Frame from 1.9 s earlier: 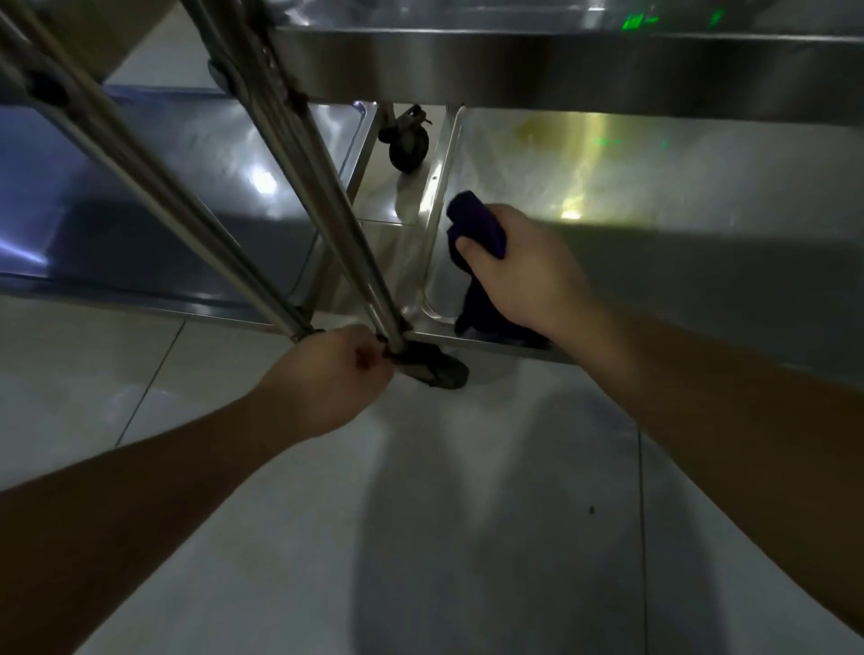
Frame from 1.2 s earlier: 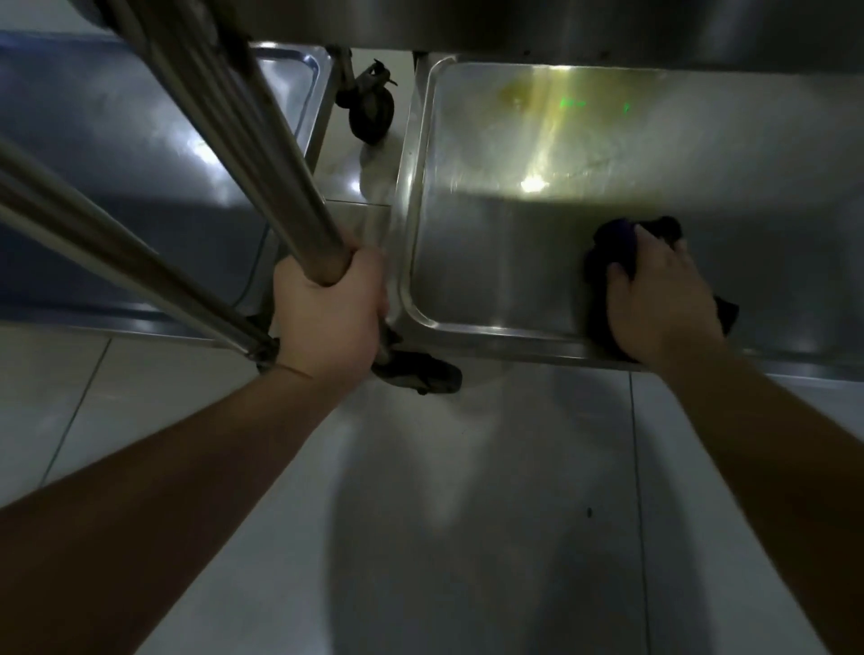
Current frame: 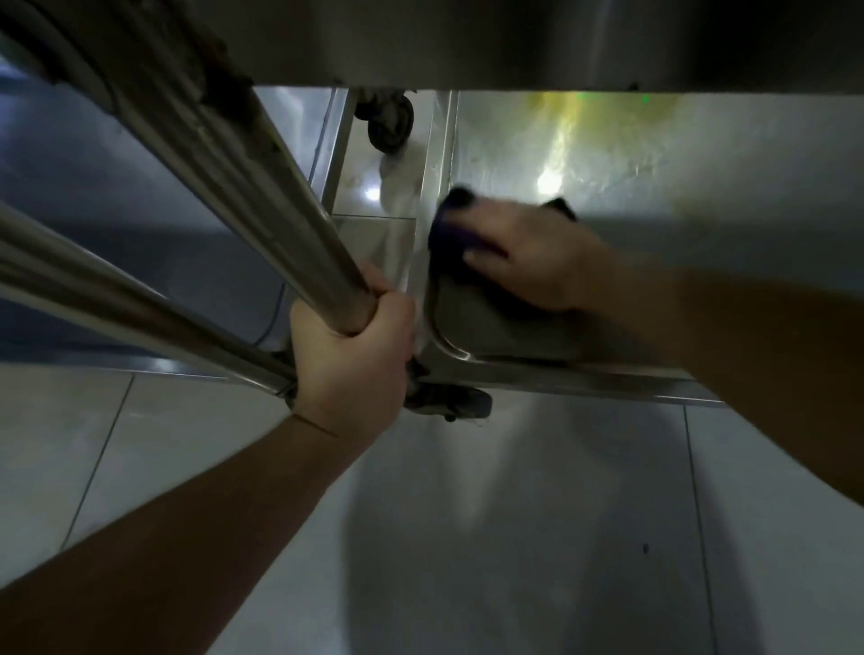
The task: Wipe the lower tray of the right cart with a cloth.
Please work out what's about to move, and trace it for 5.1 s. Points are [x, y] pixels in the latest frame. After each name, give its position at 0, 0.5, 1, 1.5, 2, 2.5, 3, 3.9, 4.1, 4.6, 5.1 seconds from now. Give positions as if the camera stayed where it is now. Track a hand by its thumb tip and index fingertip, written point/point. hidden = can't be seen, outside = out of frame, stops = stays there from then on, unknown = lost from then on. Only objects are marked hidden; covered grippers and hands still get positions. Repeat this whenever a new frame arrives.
dark purple cloth: [489, 243] [460, 316] [455, 232] [511, 365] [689, 387] outside outside outside outside outside outside
left hand: [400, 303]/[391, 324] [410, 301]/[397, 322] [398, 301]/[382, 322] [388, 300]/[406, 320] [462, 443]/[435, 444] [730, 455]/[735, 437] outside outside outside outside outside
right hand: [467, 256]/[440, 223] [421, 342]/[388, 315] [421, 229]/[421, 198] [488, 396]/[466, 338] [667, 411]/[638, 348] outside outside outside outside outside outside

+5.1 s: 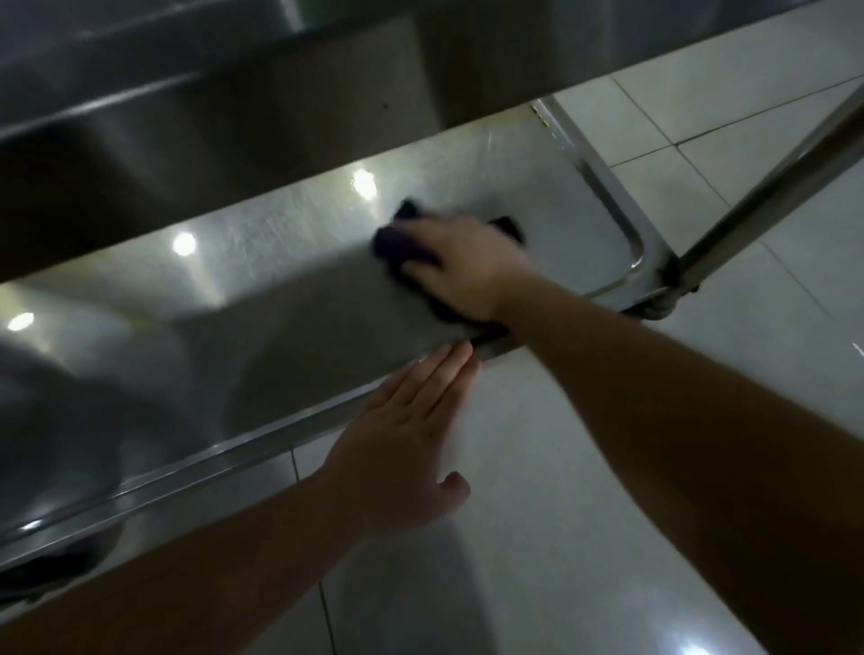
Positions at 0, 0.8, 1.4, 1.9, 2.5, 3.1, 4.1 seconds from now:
dark purple cloth: [439, 257] [309, 256] [386, 258] [363, 278] [30, 349] [39, 335] [179, 397]
left hand: [459, 474]/[469, 356] [442, 465]/[452, 430] [14, 480]/outside outside outside outside [57, 436]/[38, 401]
right hand: [406, 265]/[391, 229] [272, 263]/[282, 244] [348, 252]/[384, 233] [328, 271]/[332, 241] outside outside/[11, 323] [158, 424]/[139, 373]

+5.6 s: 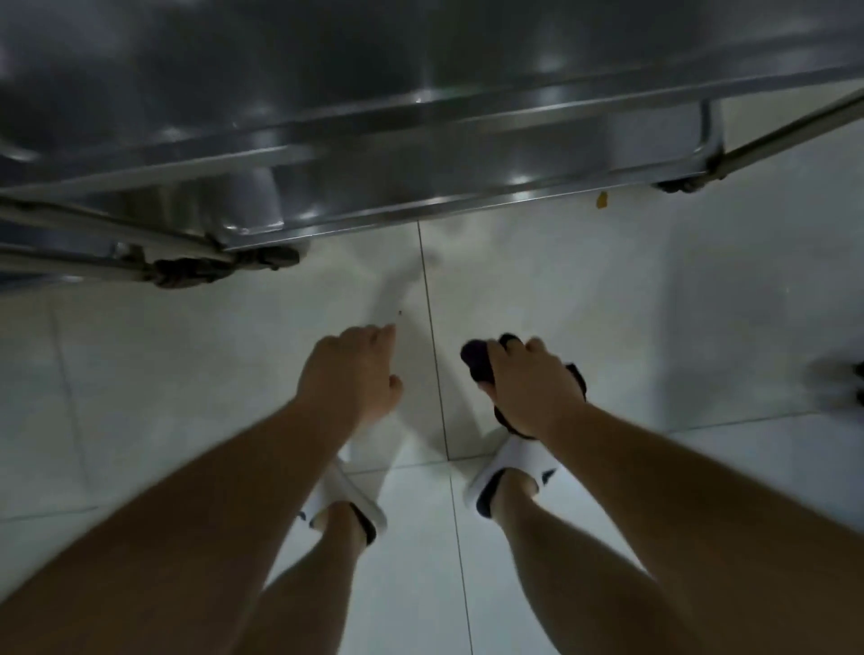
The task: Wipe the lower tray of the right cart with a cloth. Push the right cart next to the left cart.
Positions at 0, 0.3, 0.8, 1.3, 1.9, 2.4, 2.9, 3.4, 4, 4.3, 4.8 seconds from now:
dark purple cloth: [513, 382] [639, 528] hidden hidden hidden hidden hidden hidden hidden hidden hidden
left hand: [395, 370]/[389, 318] [420, 527]/[409, 449] unknown
right hand: [480, 375]/[496, 347] [584, 512]/[581, 452] unknown

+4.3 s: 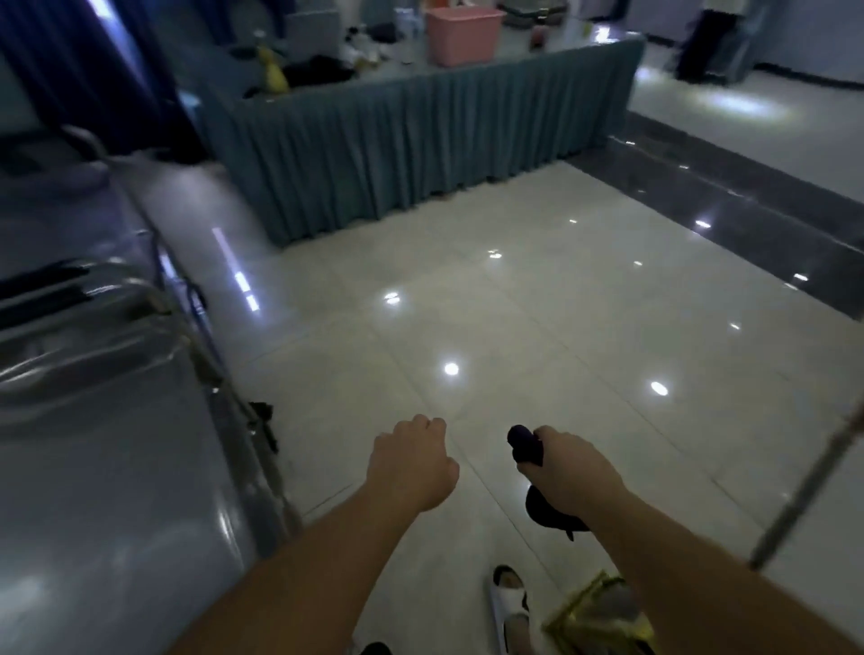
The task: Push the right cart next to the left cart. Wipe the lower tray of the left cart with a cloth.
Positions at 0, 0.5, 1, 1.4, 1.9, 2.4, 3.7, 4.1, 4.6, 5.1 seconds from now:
dark purple cloth: [547, 482] [387, 399] [279, 400] [289, 430] [342, 465] [340, 507] [322, 654] [325, 641] outside outside
left hand: [449, 453]/[438, 426] [309, 430]/[290, 423] [226, 464]/[208, 472] [280, 495]/[267, 519] [367, 528]/[358, 550] [364, 557]/[353, 574] [372, 641]/[372, 647] outside stops
right hand: [524, 457]/[542, 457] [359, 402]/[366, 391] [252, 413]/[255, 401] [269, 456]/[270, 446] [329, 491]/[329, 480] [332, 529]/[331, 527] outside [338, 642]/outside outside outside

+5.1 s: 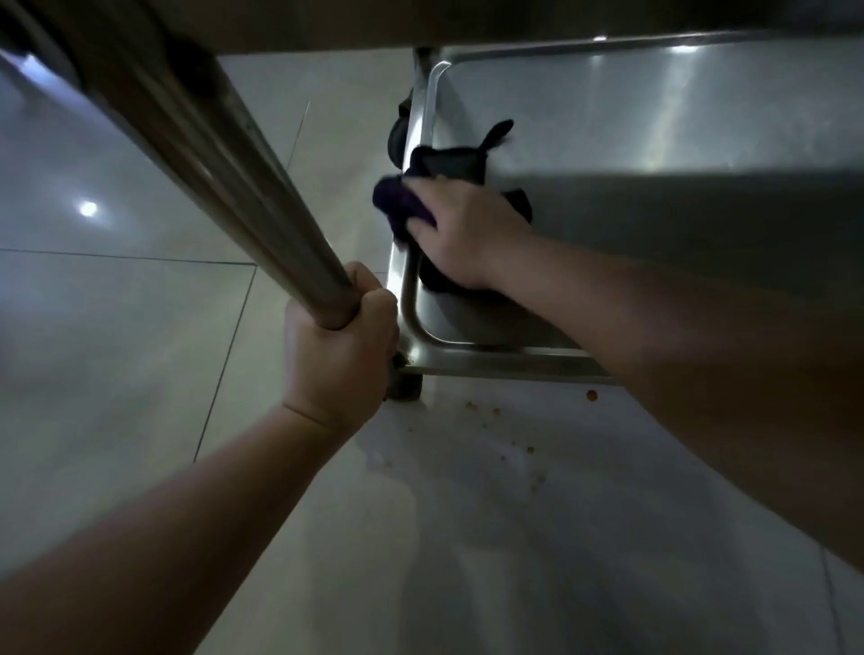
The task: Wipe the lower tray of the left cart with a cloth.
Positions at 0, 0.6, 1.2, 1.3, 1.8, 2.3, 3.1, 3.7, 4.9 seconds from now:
dark purple cloth: [439, 203] [442, 149] [453, 306] [467, 325] [630, 342] [853, 347] outside outside outside
left hand: [384, 308]/[375, 330] [385, 308]/[376, 330] [387, 309]/[386, 329] [384, 305]/[391, 318] [415, 394]/[374, 405] [698, 415]/[686, 384] outside outside outside
right hand: [410, 220]/[406, 186] [406, 140]/[425, 108] [409, 344]/[402, 280] [436, 367]/[421, 301] [605, 385]/[575, 320] [830, 398]/[791, 324] outside outside outside

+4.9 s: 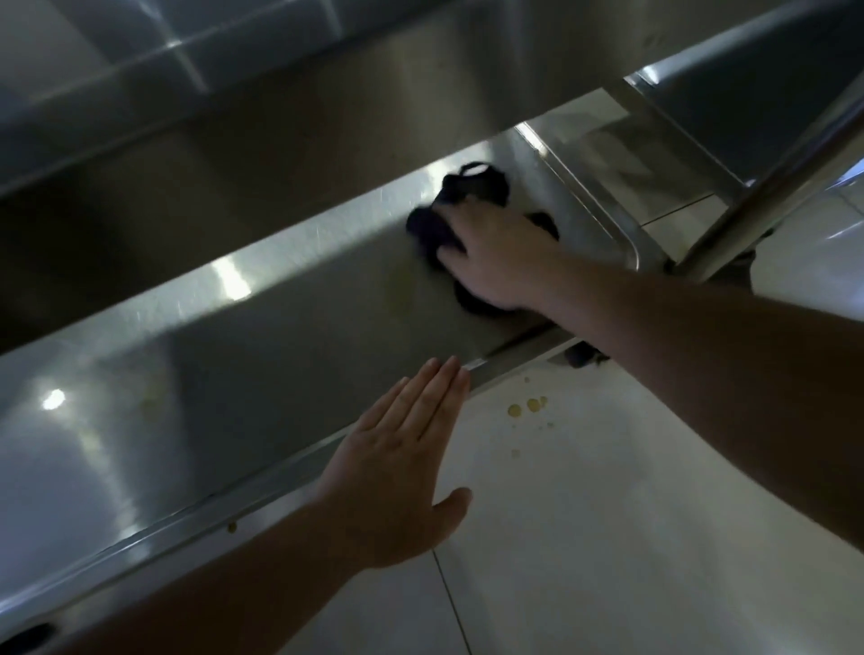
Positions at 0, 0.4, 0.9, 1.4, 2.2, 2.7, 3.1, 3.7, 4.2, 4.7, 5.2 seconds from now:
dark purple cloth: [473, 232] [511, 179] [532, 193] [443, 263] [561, 256] [348, 328] [306, 274] [289, 317] [151, 432] [21, 501] outside
left hand: [477, 483]/[457, 369] [469, 486]/[456, 371] [471, 484]/[455, 370] [396, 526]/[394, 429] [100, 547]/[53, 502] [106, 549]/[60, 500] [102, 543]/[53, 496] outside outside outside outside
right hand: [440, 248]/[441, 211] [471, 162]/[489, 152] [492, 190]/[501, 167] [408, 269]/[401, 233] [521, 247]/[554, 225] [335, 349]/[314, 312] [257, 284]/[278, 265] [236, 330]/[250, 294] [142, 461]/[120, 419] [31, 550]/outside outside

